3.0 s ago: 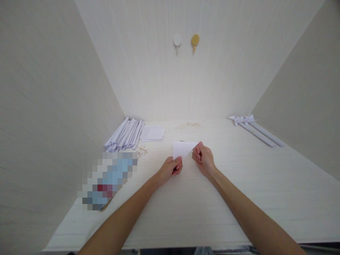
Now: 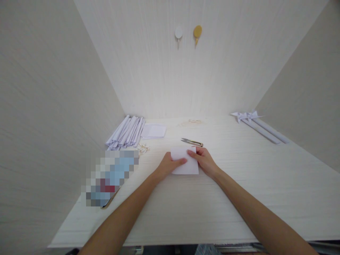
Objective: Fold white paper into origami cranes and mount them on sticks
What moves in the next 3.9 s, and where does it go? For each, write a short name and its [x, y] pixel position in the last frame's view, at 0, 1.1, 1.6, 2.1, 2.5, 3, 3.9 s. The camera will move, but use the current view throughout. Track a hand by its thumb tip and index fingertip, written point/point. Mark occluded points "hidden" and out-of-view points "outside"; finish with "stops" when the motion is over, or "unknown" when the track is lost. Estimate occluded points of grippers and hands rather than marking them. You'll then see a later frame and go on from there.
white square paper sheet: [185, 161] [192, 151] [192, 152] [196, 155] [191, 153] [180, 150] [187, 157]
left hand: [188, 159]/[187, 156] [182, 153]/[179, 156] [180, 151]/[176, 155] [185, 156]/[178, 162] [181, 154]/[177, 157] [183, 154]/[182, 153] [177, 165]/[188, 145]
right hand: [187, 152]/[187, 155] [193, 147]/[192, 145] [201, 142]/[205, 150] [205, 141]/[207, 151] [194, 147]/[197, 146] [183, 154]/[182, 152] [186, 152]/[184, 152]

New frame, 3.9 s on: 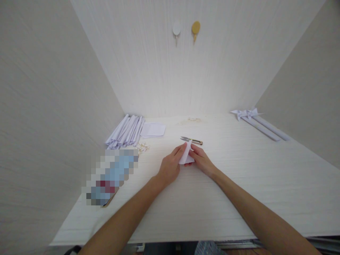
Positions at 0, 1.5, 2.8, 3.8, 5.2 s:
white square paper sheet: [186, 155] [185, 158] [182, 152] [187, 147] [182, 143]
left hand: [177, 164]/[188, 143] [191, 163]/[188, 171] [189, 158]/[187, 158] [185, 151]/[179, 144] [176, 148]/[172, 148]
right hand: [185, 151]/[183, 150] [188, 157]/[181, 159] [198, 142]/[194, 141] [192, 145]/[191, 143] [190, 150]/[192, 147]

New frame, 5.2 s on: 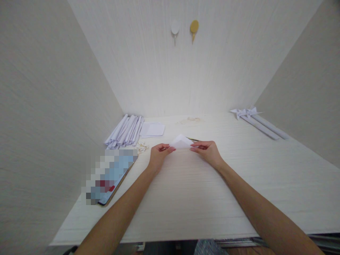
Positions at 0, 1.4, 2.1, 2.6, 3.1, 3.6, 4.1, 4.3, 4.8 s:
white square paper sheet: [181, 142] [182, 142] [185, 145] [180, 153] [181, 151] [180, 153] [182, 154] stops
left hand: [175, 147]/[172, 148] [174, 145]/[170, 149] [182, 152]/[176, 145] [181, 149]/[180, 153] [180, 150]/[180, 151] [181, 150]/[181, 152] [182, 152]/[180, 156] [182, 151]/[179, 155] [184, 152]/[180, 157]
right hand: [190, 149]/[191, 146] [191, 145]/[193, 146] [193, 144]/[201, 139] [188, 147]/[189, 144] [191, 145]/[191, 144] [191, 145]/[192, 145] [193, 145]/[196, 149] [191, 145]/[193, 145] [193, 144]/[196, 148]

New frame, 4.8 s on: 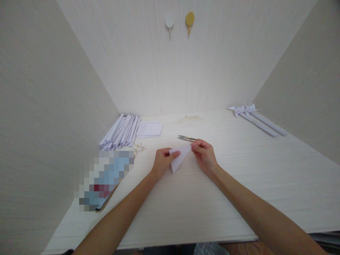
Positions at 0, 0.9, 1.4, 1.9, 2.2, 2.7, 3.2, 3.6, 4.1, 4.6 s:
white square paper sheet: [179, 156] [173, 145] [177, 148] stops
left hand: [181, 152]/[177, 157] [176, 147]/[176, 149] [180, 150]/[180, 151] [182, 151]/[181, 152] [182, 151]/[181, 153] [182, 151]/[181, 153] [182, 152]/[182, 153] [182, 152]/[183, 154] [181, 150]/[181, 151] [172, 143]/[176, 143]
right hand: [190, 144]/[194, 147] [181, 149]/[185, 148] [191, 143]/[192, 140] [192, 144]/[195, 142] [192, 144]/[196, 143] [192, 143]/[196, 143] [194, 143]/[197, 146] [194, 143]/[198, 146] [197, 139]/[190, 138] [194, 138]/[188, 139]

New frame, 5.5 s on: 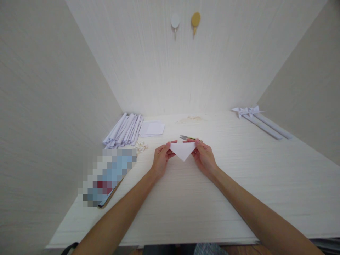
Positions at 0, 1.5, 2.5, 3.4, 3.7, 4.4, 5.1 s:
white square paper sheet: [183, 150] [182, 152] [183, 152] [187, 164] [187, 165] [194, 159] [202, 153]
left hand: [172, 141]/[177, 143] [169, 141]/[176, 144] [172, 144]/[168, 146] [185, 157]/[183, 165] [185, 157]/[181, 164] [188, 157]/[181, 165] [176, 147]/[171, 159]
right hand: [196, 138]/[189, 141] [195, 139]/[189, 144] [196, 138]/[191, 144] [189, 146]/[187, 156] [186, 148]/[190, 158] [199, 140]/[202, 152] [210, 132]/[212, 146]

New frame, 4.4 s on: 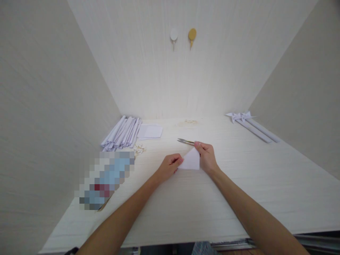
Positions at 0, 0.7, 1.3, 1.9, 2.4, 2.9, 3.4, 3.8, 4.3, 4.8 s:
white square paper sheet: [191, 161] [198, 155] [188, 161] [188, 162] [183, 178] [216, 145] [190, 157] [179, 154] [173, 152] [167, 145]
left hand: [185, 159]/[178, 167] [174, 149]/[168, 161] [184, 158]/[179, 167] [185, 160]/[179, 169] [185, 159]/[181, 166] [182, 161]/[176, 168] [183, 157]/[179, 162] [166, 144]/[166, 152] [174, 149]/[172, 148] [174, 151]/[170, 152]
right hand: [195, 142]/[198, 154] [205, 135]/[207, 149] [181, 154]/[187, 158] [191, 143]/[194, 152] [180, 154]/[188, 163] [223, 131]/[223, 142] [196, 140]/[198, 149] [189, 145]/[195, 154] [190, 145]/[191, 149] [191, 150]/[187, 146]

